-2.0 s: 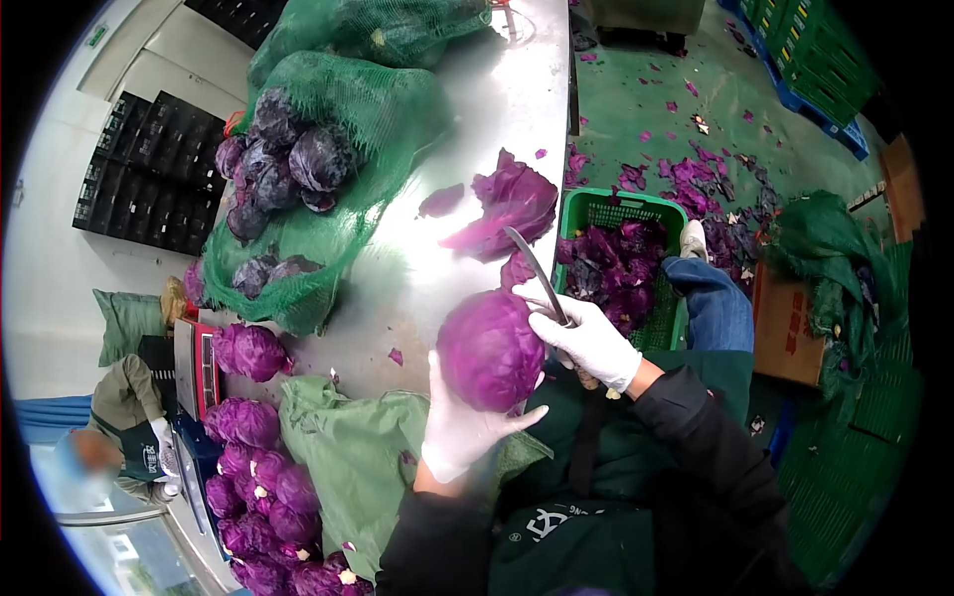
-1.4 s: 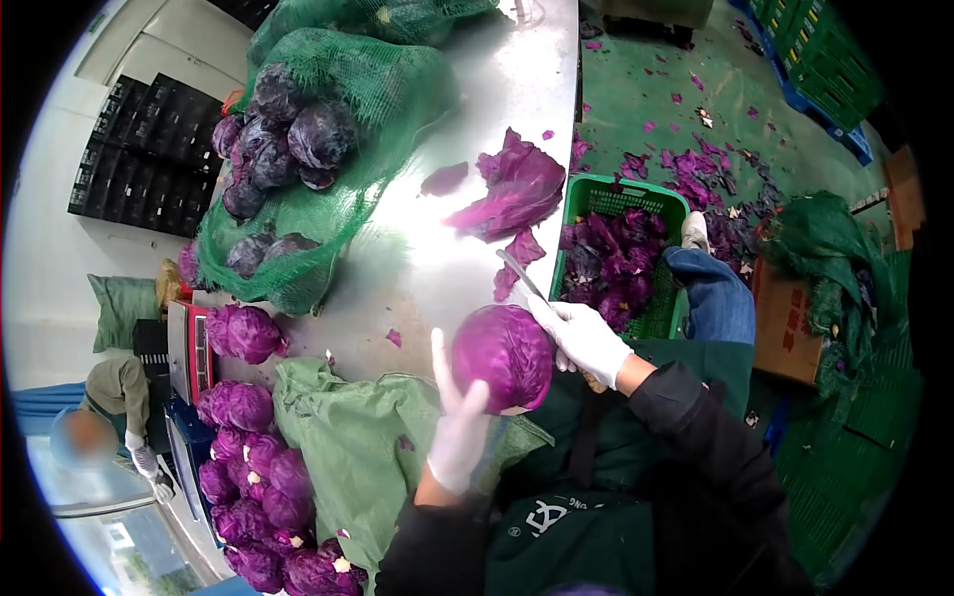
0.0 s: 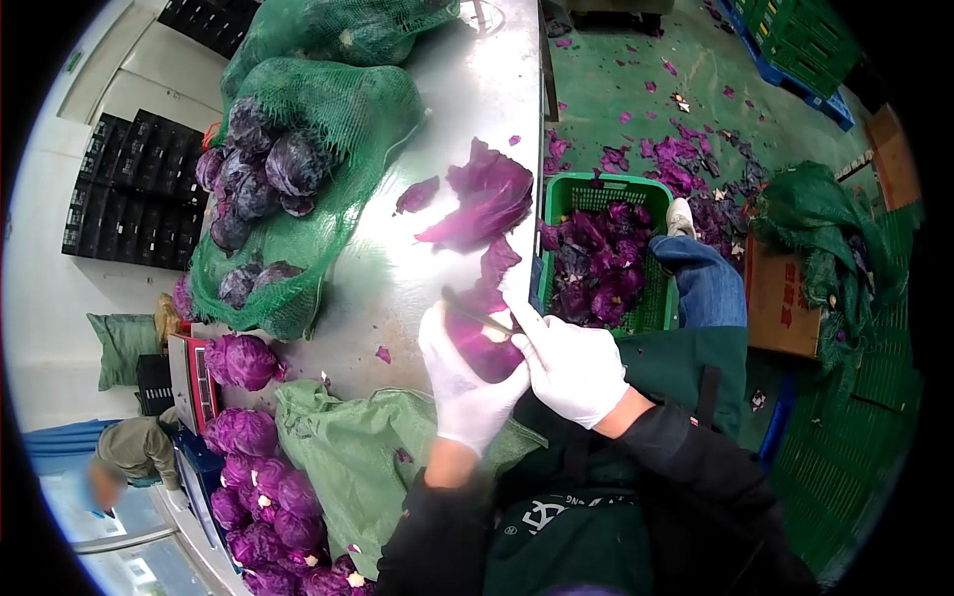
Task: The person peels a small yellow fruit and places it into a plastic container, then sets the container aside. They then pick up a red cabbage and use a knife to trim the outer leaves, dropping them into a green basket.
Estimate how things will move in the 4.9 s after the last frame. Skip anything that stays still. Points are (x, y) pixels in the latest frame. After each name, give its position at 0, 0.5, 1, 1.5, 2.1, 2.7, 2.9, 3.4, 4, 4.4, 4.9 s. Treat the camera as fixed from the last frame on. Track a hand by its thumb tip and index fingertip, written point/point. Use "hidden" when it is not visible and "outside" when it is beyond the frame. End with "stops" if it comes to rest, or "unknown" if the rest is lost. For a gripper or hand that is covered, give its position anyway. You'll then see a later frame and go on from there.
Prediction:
trimmed red cabbage: (484, 337) (505, 341) (489, 344) (483, 340) (479, 333) (461, 332) (457, 334) (447, 346) (471, 334) (471, 337) (489, 352)
curved knife with wooden handle: (504, 326) (522, 325) (539, 324) (567, 293) (528, 303) (610, 248) (586, 267) (506, 327) (506, 284) (507, 313) (501, 297)
left hand: (523, 358)/(443, 302) (545, 368)/(458, 313) (536, 379)/(441, 323) (526, 370)/(429, 316) (514, 370)/(431, 307) (465, 351)/(409, 308) (460, 354)/(406, 313) (432, 355)/(397, 334) (469, 368)/(427, 298) (492, 356)/(428, 299) (502, 387)/(451, 309)
right hand: (521, 348)/(512, 294) (555, 275)/(545, 260) (496, 353)/(523, 273) (555, 327)/(551, 292) (518, 344)/(522, 310) (584, 275)/(589, 261) (521, 324)/(535, 287) (496, 358)/(503, 352) (496, 322)/(495, 284) (515, 317)/(510, 300) (530, 285)/(519, 271)

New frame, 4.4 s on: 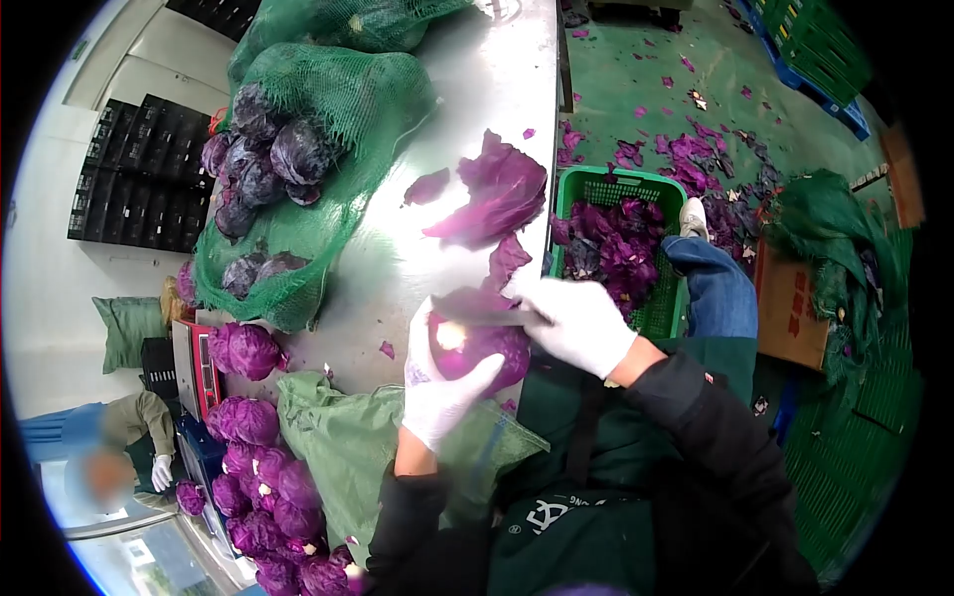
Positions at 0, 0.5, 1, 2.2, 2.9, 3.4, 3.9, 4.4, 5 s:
trimmed red cabbage: (477, 341) (494, 358) (466, 373) (467, 383) (473, 371) (480, 374) (470, 368) (463, 366) (440, 388)
curved knife with wooden handle: (514, 317) (509, 302) (505, 403) (488, 394) (501, 368) (516, 365) (531, 361) (544, 339) (541, 340)
left hand: (498, 362)/(433, 299) (506, 393)/(457, 312) (506, 414)/(437, 353) (492, 425)/(440, 356) (480, 410)/(439, 343) (459, 419)/(442, 345) (438, 408)/(433, 348) (385, 403)/(430, 328) (381, 424)/(422, 345)
right hand: (523, 322)/(519, 303) (541, 291)/(529, 276) (503, 390)/(496, 367) (491, 407)/(476, 364) (496, 371)/(480, 330) (560, 269)/(565, 240) (545, 361)/(540, 330) (525, 335)/(508, 362) (503, 398)/(485, 331)

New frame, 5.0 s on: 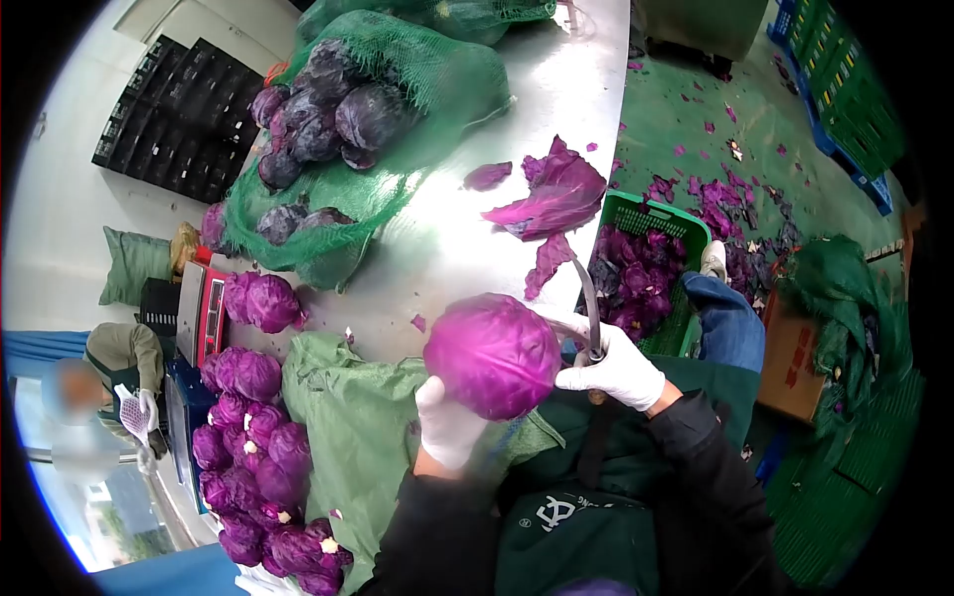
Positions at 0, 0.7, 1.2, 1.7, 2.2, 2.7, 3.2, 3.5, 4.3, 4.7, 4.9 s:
trimmed red cabbage: (493, 356) (442, 378) (202, 438) (200, 436) hidden hidden hidden hidden hidden hidden hidden
curved knife with wooden handle: (593, 326) (546, 349) (562, 365) (559, 363) (552, 423) (560, 398) (568, 371) (572, 352) (591, 285) (598, 324) (570, 324)
red cabbage with dark outer leaves: (326, 235) (326, 235) (326, 235) (326, 235) (326, 235) (316, 256) (386, 231) (374, 247) (512, 320) stops
left hand: (436, 380)/(476, 315) (490, 413)/(387, 351) (238, 431)/(175, 434) (238, 431)/(199, 410) (305, 215)/(301, 204) (297, 226)/(297, 235) (393, 244)/(380, 216) (370, 266)/(348, 234) (520, 351)/(468, 279) (518, 347)/(467, 280) (521, 346)/(475, 275)
right hand: (552, 375)/(539, 312) (516, 351)/(497, 342) (531, 362)/(525, 360) (532, 363)/(521, 361) (516, 398)/(506, 384) (537, 409)/(510, 403) (552, 388)/(528, 373) (554, 368)/(534, 353) (568, 312)/(572, 271) (596, 337)/(595, 310) (571, 336)/(577, 322)

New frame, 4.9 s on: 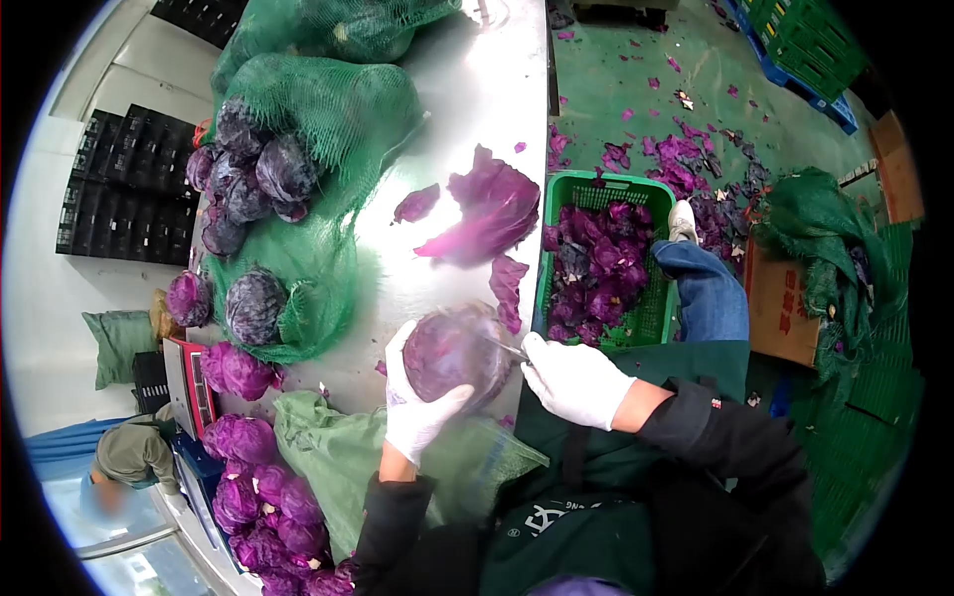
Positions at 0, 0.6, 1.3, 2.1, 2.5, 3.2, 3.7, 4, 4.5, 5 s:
curved knife with wooden handle: (522, 355) (512, 325) (569, 243) (532, 314) (509, 356) (495, 383) (529, 342) (501, 343) (572, 261) (455, 351)
red cabbage with dark outer leaves: (456, 359) (465, 360) (480, 346) (468, 355) (470, 365) (456, 372) (451, 369) (454, 369) (453, 370) (455, 363)
left hand: (473, 390)/(415, 324) (481, 393)/(422, 329) (473, 350)/(436, 304) (467, 363)/(422, 323) (475, 377)/(430, 335) (462, 381)/(415, 355) (453, 378)/(413, 350) (456, 378)/(412, 349) (463, 384)/(416, 347) (482, 391)/(437, 321)
right hand: (525, 368)/(530, 350) (522, 344)/(528, 336) (567, 271)/(569, 223) (556, 302)/(556, 264) (517, 369)/(507, 323) (505, 403)/(504, 343) (496, 357)/(504, 296) (495, 365)/(495, 333) (560, 284)/(566, 263) (486, 347)/(491, 330)

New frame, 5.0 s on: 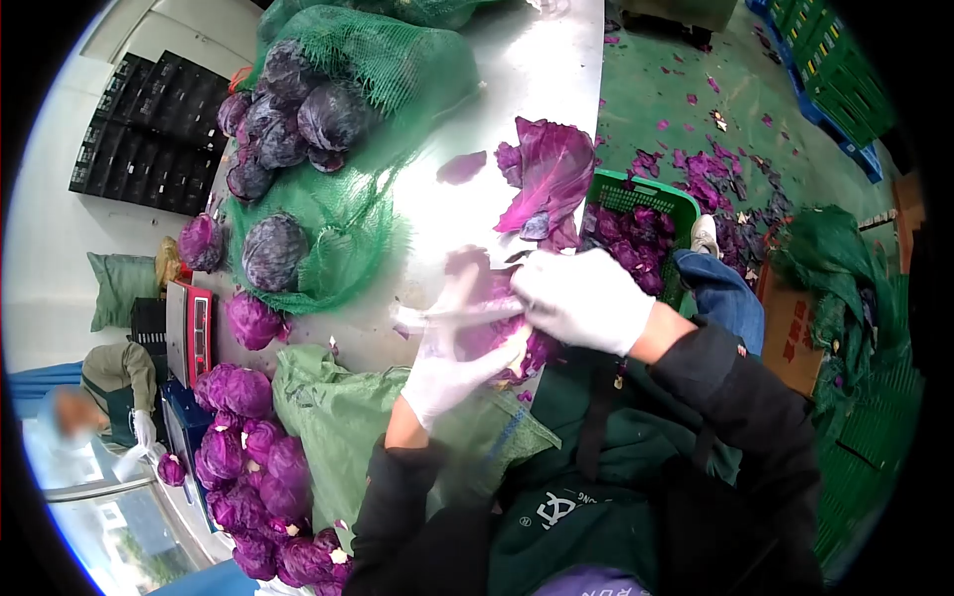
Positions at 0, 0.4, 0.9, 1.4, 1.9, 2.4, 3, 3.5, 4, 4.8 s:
curved knife with wooden handle: (495, 310) (535, 293) (572, 271) (502, 290) (550, 325) (549, 296) (585, 312) (513, 260) (527, 231) (516, 318)
left hand: (513, 357)/(477, 279) (495, 353)/(452, 285) (466, 354)/(436, 303) (493, 357)/(474, 291) (525, 356)/(457, 291) (525, 352)/(457, 300) (511, 356)/(430, 305) (514, 361)/(450, 285) (508, 377)/(456, 293) (525, 346)/(446, 274)
right hand: (527, 309)/(535, 292) (511, 312)/(516, 273) (555, 286)/(562, 264) (508, 311)/(508, 278) (556, 351)/(556, 301) (557, 315)/(556, 278) (566, 338)/(583, 270) (515, 302)/(498, 240) (524, 265)/(537, 240) (530, 333)/(518, 271)

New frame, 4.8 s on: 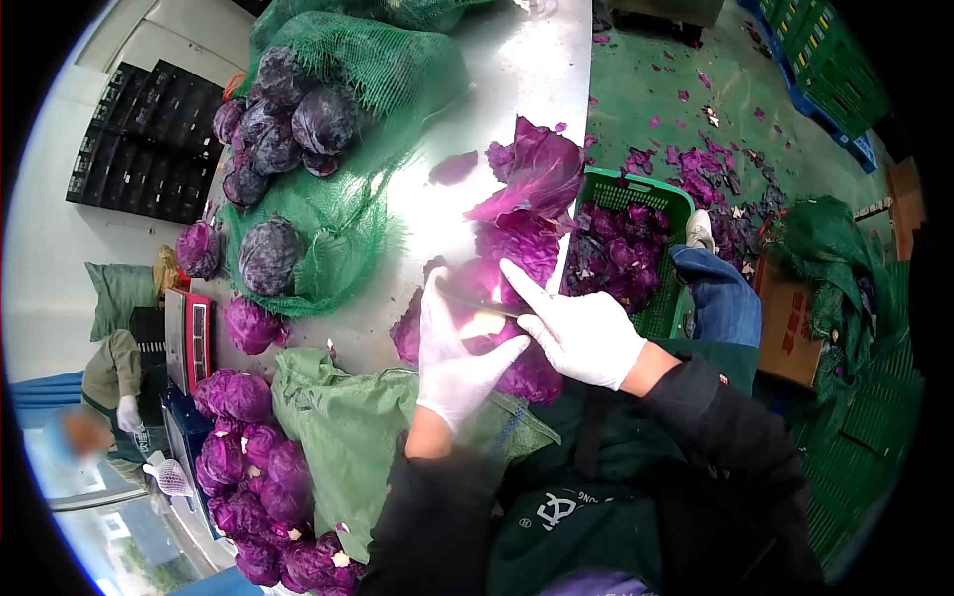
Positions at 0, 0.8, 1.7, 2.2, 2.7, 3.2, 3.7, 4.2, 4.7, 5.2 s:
curved knife with wooden handle: (510, 313) (494, 279) (509, 251) (537, 256) (611, 244) (527, 265) (529, 245) (545, 276) (541, 259) (529, 264)
red cabbage with dark outer leaves: (479, 311) (476, 323) (480, 326) (477, 316) (505, 297) (486, 322) (477, 356) (503, 320) (519, 297) (519, 299)
left hand: (520, 341)/(440, 272) (511, 368)/(439, 289) (512, 378)/(453, 295) (507, 359)/(428, 294) (522, 337)/(452, 269) (489, 363)/(437, 297) (480, 363)/(428, 323) (531, 340)/(465, 274) (535, 331)/(492, 250) (550, 324)/(471, 260)
right hand: (524, 327)/(510, 265) (491, 344)/(496, 261) (523, 265)/(531, 256) (513, 279)/(534, 231) (603, 273)/(598, 259) (514, 310)/(527, 261) (532, 264)/(538, 241) (529, 297)/(533, 272) (536, 308)/(525, 244) (550, 260)/(554, 254)

